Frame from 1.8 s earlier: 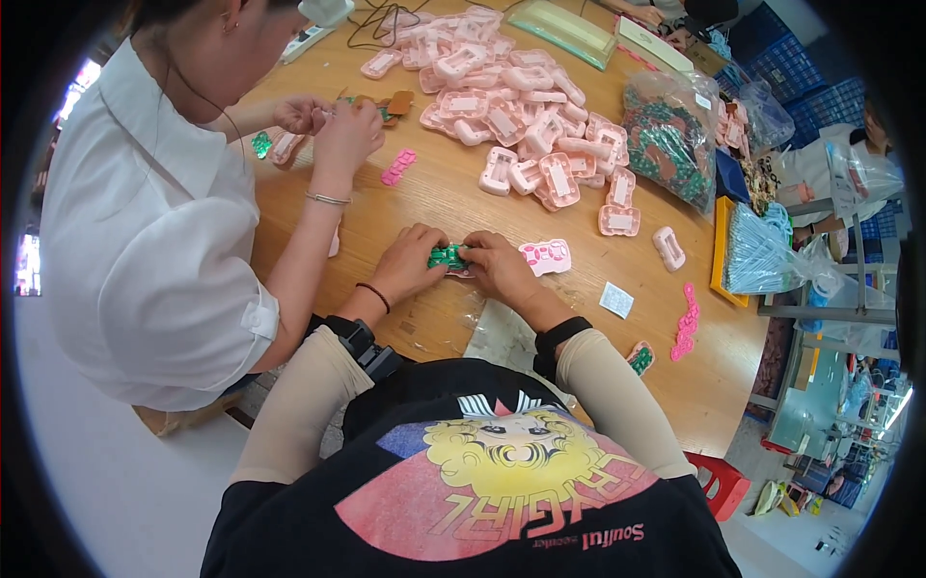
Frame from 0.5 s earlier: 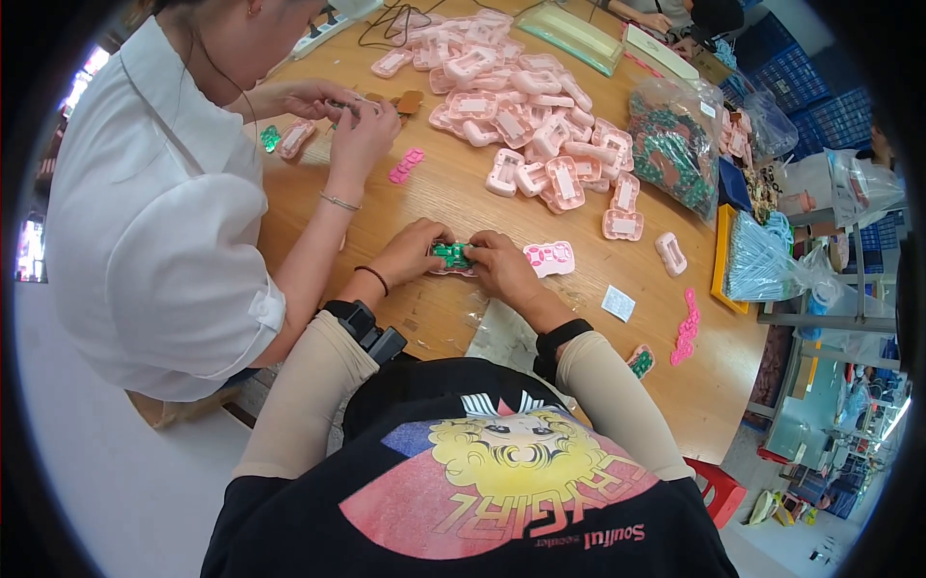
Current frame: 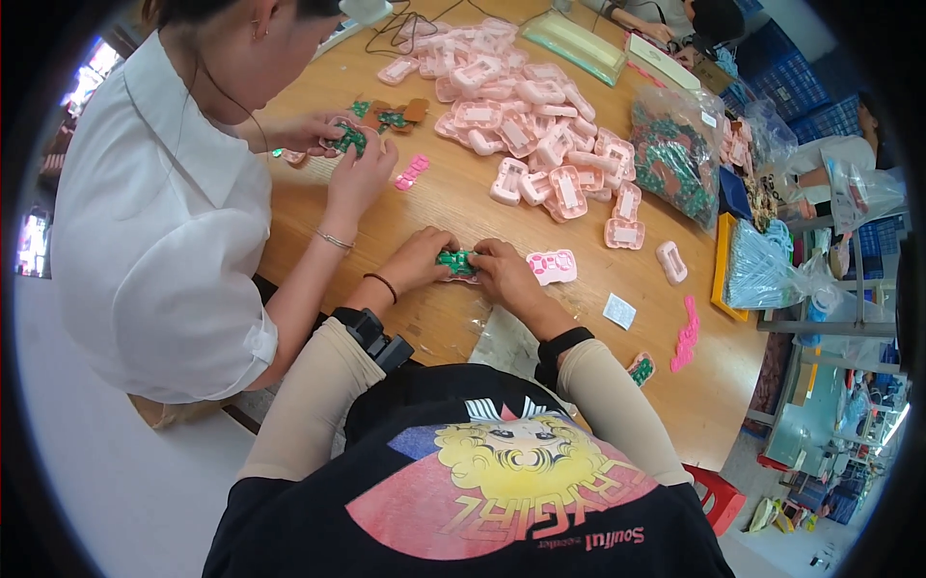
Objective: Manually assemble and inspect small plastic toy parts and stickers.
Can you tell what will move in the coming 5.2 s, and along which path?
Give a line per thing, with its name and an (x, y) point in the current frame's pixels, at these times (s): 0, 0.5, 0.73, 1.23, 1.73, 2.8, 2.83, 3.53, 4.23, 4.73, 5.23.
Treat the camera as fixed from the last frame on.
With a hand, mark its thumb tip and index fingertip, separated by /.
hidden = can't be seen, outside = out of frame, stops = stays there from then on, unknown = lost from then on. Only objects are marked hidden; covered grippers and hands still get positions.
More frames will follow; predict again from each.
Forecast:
pink toy shell with green circuit board: (457, 264) (457, 264) (457, 264) (465, 277) (476, 276) (474, 278) (474, 278) (470, 286) (465, 287) (446, 279) (450, 278)
left hand: (446, 271)/(452, 247) (444, 256)/(442, 243) (445, 260)/(438, 249) (451, 274)/(448, 258) (451, 291)/(451, 263) (456, 297)/(458, 267) (454, 295)/(457, 266) (457, 289)/(461, 272) (451, 287)/(459, 275) (433, 281)/(430, 264) (437, 280)/(430, 266)
right hand: (480, 273)/(471, 260) (481, 273)/(474, 261) (481, 275)/(473, 262) (488, 289)/(480, 270) (478, 292)/(479, 255) (480, 288)/(482, 262) (479, 288)/(480, 261) (490, 262)/(477, 263) (483, 275)/(479, 266) (459, 269)/(457, 267) (464, 269)/(466, 267)

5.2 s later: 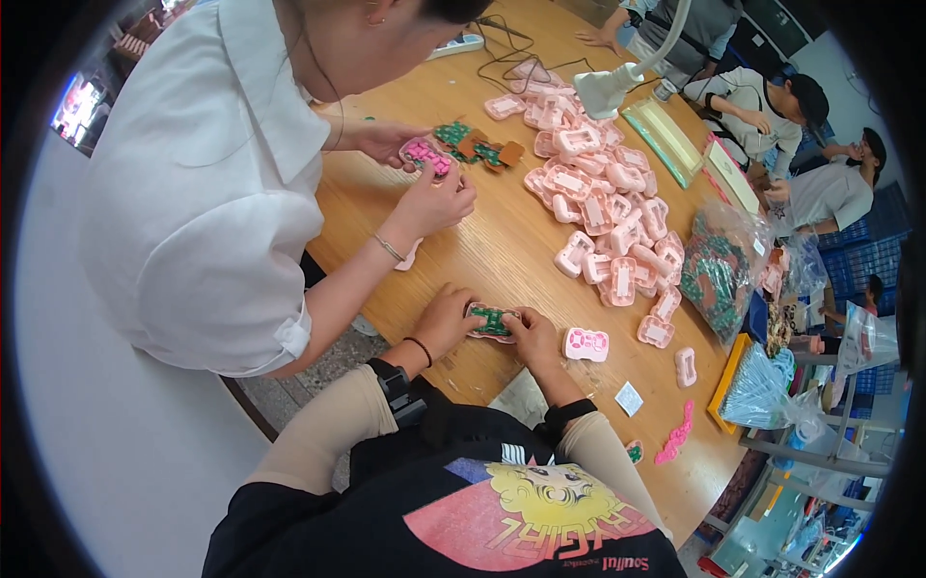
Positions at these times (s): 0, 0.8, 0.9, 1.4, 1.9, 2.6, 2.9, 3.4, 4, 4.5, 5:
bright pink rubber button pad: (428, 158) (428, 158) (428, 158) (428, 158) (428, 158) (428, 158) (428, 158) (446, 142) (467, 123) (431, 154) (429, 162)
right hand: (505, 318)/(507, 316) (520, 296)/(536, 295) (504, 253)/(507, 256) (526, 253)/(531, 240) (526, 235)/(528, 230) (518, 174)/(509, 182) (473, 151)/(479, 151) (431, 165)/(451, 145) (485, 134)/(485, 130) (449, 162)/(454, 158) (444, 171)/(449, 166)

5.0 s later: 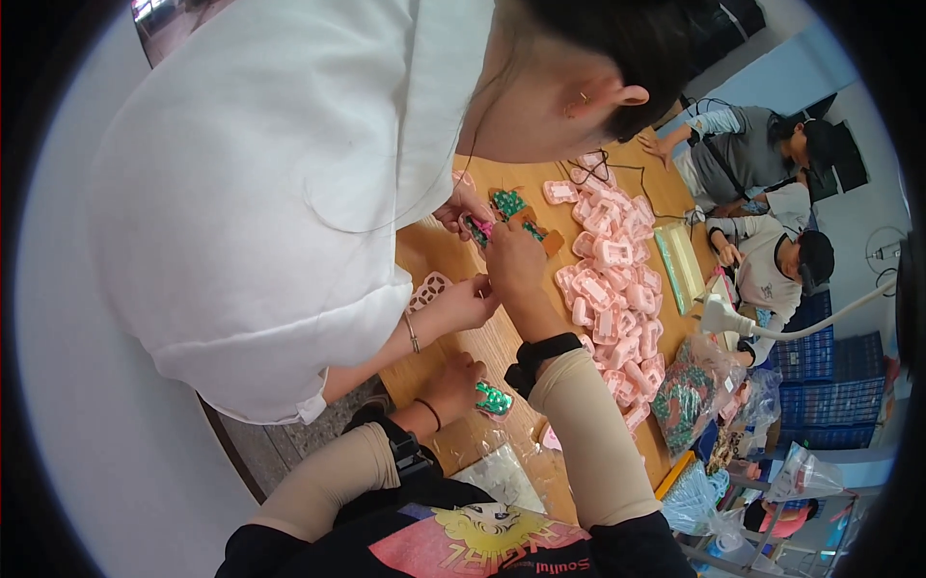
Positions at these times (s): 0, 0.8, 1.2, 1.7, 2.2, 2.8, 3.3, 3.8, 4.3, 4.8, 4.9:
left hand: (479, 394)/(477, 380) (475, 393)/(478, 377) (476, 390)/(478, 376) (476, 390)/(478, 373) (463, 386)/(460, 373) (439, 396)/(442, 388) (435, 349)/(437, 337) (496, 251)/(509, 251) (503, 242)/(513, 241) (485, 224)/(509, 209) (492, 210)/(523, 206)
right hand: (492, 242)/(499, 238) (525, 361)/(527, 356) (488, 409)/(503, 378) (485, 412)/(498, 380) (510, 329)/(525, 310) (509, 251)/(512, 242) (514, 240)/(507, 237) (514, 257)/(513, 244) (526, 271)/(519, 265) (549, 251)/(528, 249) (547, 251)/(525, 251)

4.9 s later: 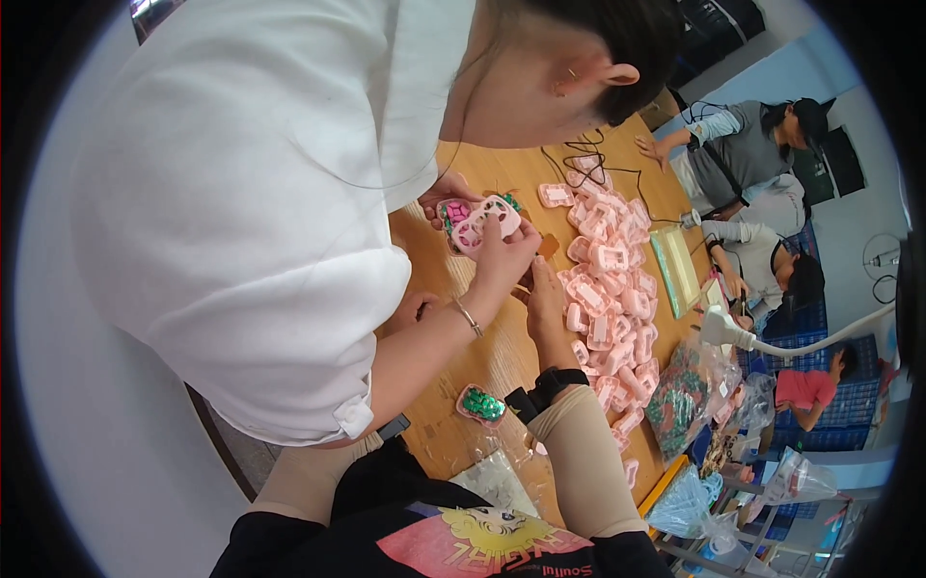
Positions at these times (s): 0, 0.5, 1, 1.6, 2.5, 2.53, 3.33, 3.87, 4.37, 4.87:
pink toy shell with green circuit board: (456, 221) (456, 221) (456, 221) (456, 221) (456, 221) (456, 221) (456, 221) (456, 221) (476, 242) (464, 314)
bright pink rubber button pad: (457, 214) (457, 214) (457, 214) (457, 214) (457, 214) (457, 214) hidden hidden hidden (456, 321)
pale pink faceplate with button holes: (485, 227) (485, 227) (485, 227) (485, 227) (485, 227) (485, 227) (485, 227) (485, 227) (467, 268) (454, 343)
left hand: (486, 214)/(518, 210) (480, 234)/(486, 220) (426, 304)/(431, 299) (458, 262)/(460, 255) (454, 255)/(483, 248) (456, 258)/(485, 249) (493, 260)/(499, 242) (491, 263)/(507, 245) (483, 272)/(487, 254) (435, 313)/(459, 323)
right hand: (541, 256)/(519, 256) (542, 276)/(523, 278) (529, 309)/(515, 312) (503, 276)/(504, 267) (508, 334)/(513, 317) (508, 333)/(512, 316) (524, 248)/(509, 246) (512, 235)/(503, 234) (482, 243)/(483, 252) (462, 327)/(461, 328)

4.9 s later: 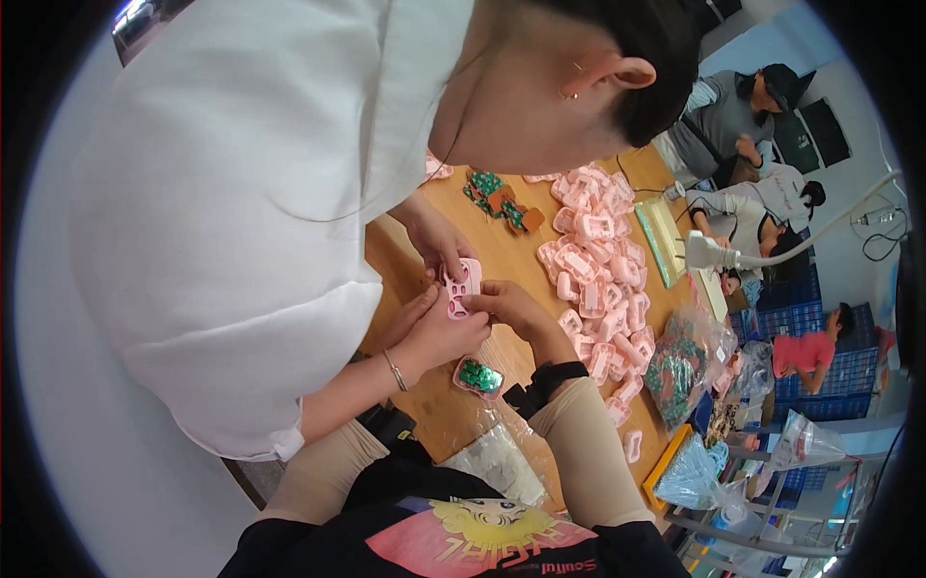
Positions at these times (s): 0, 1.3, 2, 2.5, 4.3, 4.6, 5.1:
pink toy shell with green circuit board: (464, 286) (518, 319) (535, 321) (515, 322) stops
bright pink rubber button pad: (457, 296) (509, 315) (504, 318) (500, 320) (533, 364) (506, 371) (508, 367)
pale pink faceplate with button holes: (457, 292) (553, 331) (607, 380) (527, 369) (560, 382) (566, 397) (576, 399)
left hand: (437, 289)/(460, 297) (493, 329)/(487, 310) (529, 333)/(525, 314) (460, 329)/(460, 328) (479, 314)/(489, 324) (489, 328)/(496, 337) (492, 328)/(499, 339)
right hand: (463, 300)/(462, 303) (503, 325)/(501, 331) (519, 358)/(508, 355) (508, 311)/(522, 302) (554, 348)/(551, 340) (516, 357)/(519, 347) (516, 345)/(517, 340)

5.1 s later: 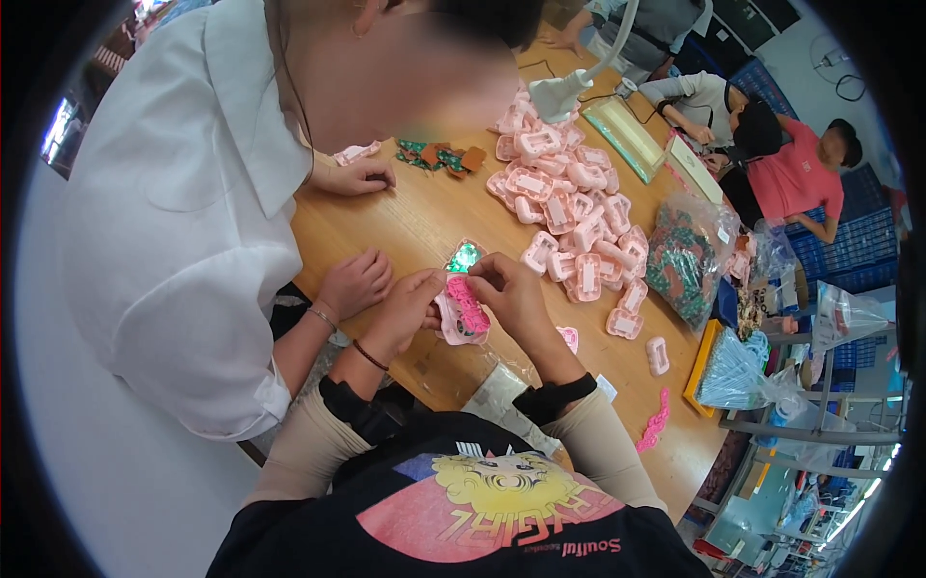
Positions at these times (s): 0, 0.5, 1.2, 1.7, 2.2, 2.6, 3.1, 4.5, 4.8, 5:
bright pink rubber button pad: (467, 306) (460, 293) (453, 294) (463, 301) (474, 309) (484, 317) (485, 300) (471, 267) stops
pale pink faceplate with button holes: (462, 309) (457, 299) (447, 298) (476, 292) (470, 308) (480, 313) (481, 297) (471, 267) stops
left hand: (439, 274)/(454, 282) (441, 270)/(455, 270) (445, 279)/(444, 264) (466, 279)/(482, 289) (470, 308)/(475, 303) (466, 328)/(472, 325) (465, 309)/(466, 302) (460, 279)/(459, 274) stops
right hand: (468, 282)/(470, 277) (470, 289)/(471, 278) (460, 295)/(463, 280) (489, 301)/(487, 288) (483, 302)/(477, 303) (495, 310)/(484, 310) (495, 298)/(486, 288) (480, 243)/(480, 244) stops

